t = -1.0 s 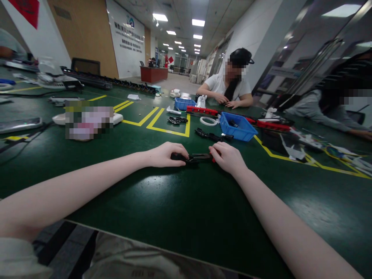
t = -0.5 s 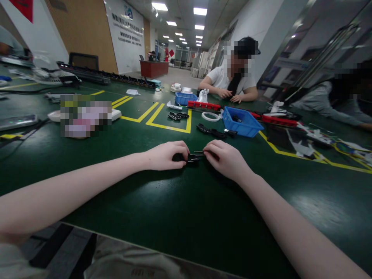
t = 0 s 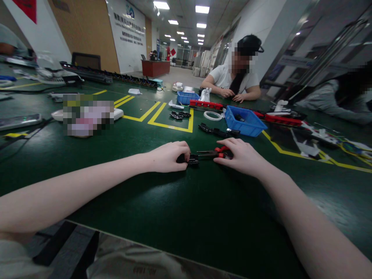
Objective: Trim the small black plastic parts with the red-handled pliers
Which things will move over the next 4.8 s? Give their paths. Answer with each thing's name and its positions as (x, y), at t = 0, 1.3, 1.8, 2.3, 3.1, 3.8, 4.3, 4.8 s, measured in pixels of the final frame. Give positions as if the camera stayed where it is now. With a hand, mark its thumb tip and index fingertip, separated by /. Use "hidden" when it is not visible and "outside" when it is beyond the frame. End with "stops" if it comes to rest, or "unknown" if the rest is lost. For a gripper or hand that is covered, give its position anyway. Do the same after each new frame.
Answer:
small black plastic part: (187, 160) (191, 158) (192, 142) (191, 139) (180, 145) (182, 149) (184, 155) (183, 156)
left hand: (186, 165)/(186, 163) (184, 165)/(196, 162) (190, 143)/(193, 151) (190, 138)/(192, 146) (176, 149)/(183, 148) (181, 153)/(182, 153) (181, 161)/(184, 158) (183, 161)/(186, 159)
right hand: (213, 159)/(216, 145) (215, 154)/(218, 145) (216, 154)/(218, 144) (216, 154)/(219, 144) (192, 155)/(188, 153) (198, 153)/(196, 157) (199, 149)/(193, 151) (194, 155)/(189, 156)

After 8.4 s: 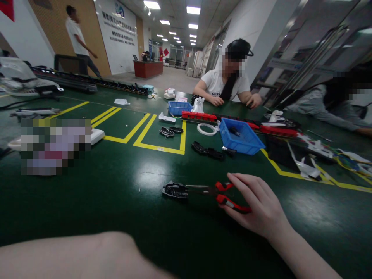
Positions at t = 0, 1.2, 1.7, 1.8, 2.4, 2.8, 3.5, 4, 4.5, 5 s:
red-handled needle-nose pliers: (219, 194) (210, 198) (208, 203) (208, 203) (208, 203) (206, 202) (210, 202) stops
left hand: outside (174, 205)/(177, 200) (174, 204)/(178, 201) (174, 204)/(178, 201) (175, 206)/(178, 199) (176, 205)/(180, 198) (177, 206)/(180, 199) stops
right hand: (225, 199)/(227, 173) (214, 202)/(213, 183) (212, 207)/(211, 188) (212, 207)/(211, 189) (216, 208)/(212, 189) (215, 205)/(208, 187) (217, 203)/(213, 188) (219, 203)/(214, 189) (216, 205)/(212, 191) (220, 202)/(214, 189)

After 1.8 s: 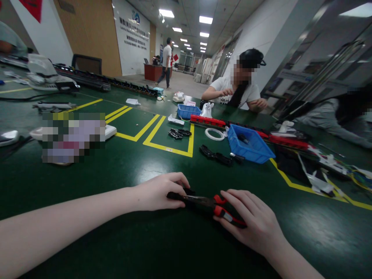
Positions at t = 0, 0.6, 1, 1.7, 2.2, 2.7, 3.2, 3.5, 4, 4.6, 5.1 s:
right hand: (220, 211)/(220, 193) (224, 213)/(221, 193) (223, 210)/(217, 191) (225, 208)/(222, 192) (227, 208)/(223, 194) (224, 209)/(220, 195) (228, 208)/(223, 193) (228, 207)/(222, 191) (225, 213)/(222, 195) (226, 212)/(223, 196) (223, 214)/(221, 196)

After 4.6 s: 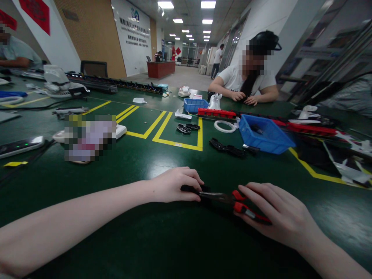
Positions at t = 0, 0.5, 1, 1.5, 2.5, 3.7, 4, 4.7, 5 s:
red-handled needle-nose pliers: (236, 202) (235, 200) (236, 201) (236, 201) (236, 200) (236, 190) (237, 189) (236, 179) (246, 176)
small black plastic part: (192, 190) (192, 191) (193, 190) (193, 190) (193, 190) (195, 191) (196, 192) (193, 183) (193, 181)
left hand: (198, 200)/(200, 196) (197, 202)/(199, 196) (197, 202)/(198, 197) (197, 202)/(201, 197) (198, 202)/(199, 197) (199, 202)/(200, 197) (199, 202)/(201, 197) (199, 191)/(200, 188) (199, 189)/(200, 185)
right hand: (243, 205)/(239, 189) (240, 207)/(236, 189) (241, 208)/(235, 190) (240, 208)/(234, 190) (242, 205)/(235, 189) (244, 196)/(235, 180) (247, 202)/(244, 169) (244, 192)/(253, 168) (253, 182)/(265, 164)

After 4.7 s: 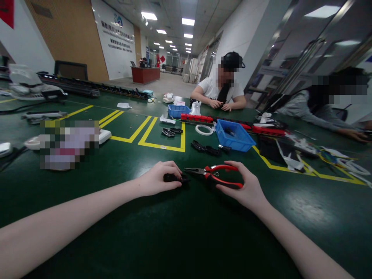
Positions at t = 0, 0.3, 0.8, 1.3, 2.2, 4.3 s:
red-handled needle-nose pliers: (212, 173) (218, 169) (213, 175) (221, 174) (219, 184) (218, 179)
small black plastic part: (176, 178) (176, 177) (174, 173) (175, 174) (177, 177) (181, 172)
left hand: (181, 185)/(182, 182) (181, 183)/(182, 180) (179, 178)/(180, 176) (181, 177)/(182, 177) (183, 182)/(184, 183) (179, 179)/(184, 165)
right hand: (217, 183)/(224, 162) (223, 173)/(232, 159) (220, 174)/(224, 165) (230, 169)/(229, 166) (232, 176)/(223, 172) (230, 167)/(226, 169)

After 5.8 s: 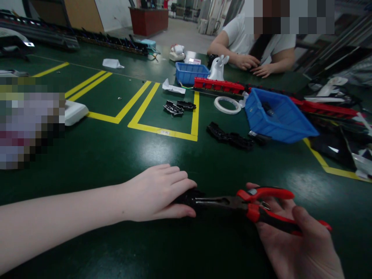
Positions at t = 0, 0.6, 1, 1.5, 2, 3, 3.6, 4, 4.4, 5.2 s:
small black plastic part: (187, 198) (182, 200) (181, 200) (180, 196) (180, 196) (181, 190) (181, 192) (181, 193) (180, 192) (180, 186)
left hand: (196, 214)/(195, 190) (195, 211)/(205, 188) (194, 211)/(206, 189) (193, 210)/(204, 190) (193, 210)/(203, 193) (192, 205)/(194, 201) (192, 212)/(193, 204) (190, 213)/(196, 206) (191, 210)/(196, 203) (191, 201)/(193, 194)
right hand: (285, 192)/(269, 185) (276, 194)/(265, 182) (275, 196)/(265, 185) (284, 195)/(268, 184) (274, 195)/(263, 185) (273, 195)/(263, 184) (277, 199)/(266, 187) (274, 197)/(265, 188) (278, 198)/(266, 185) (278, 205)/(271, 188)

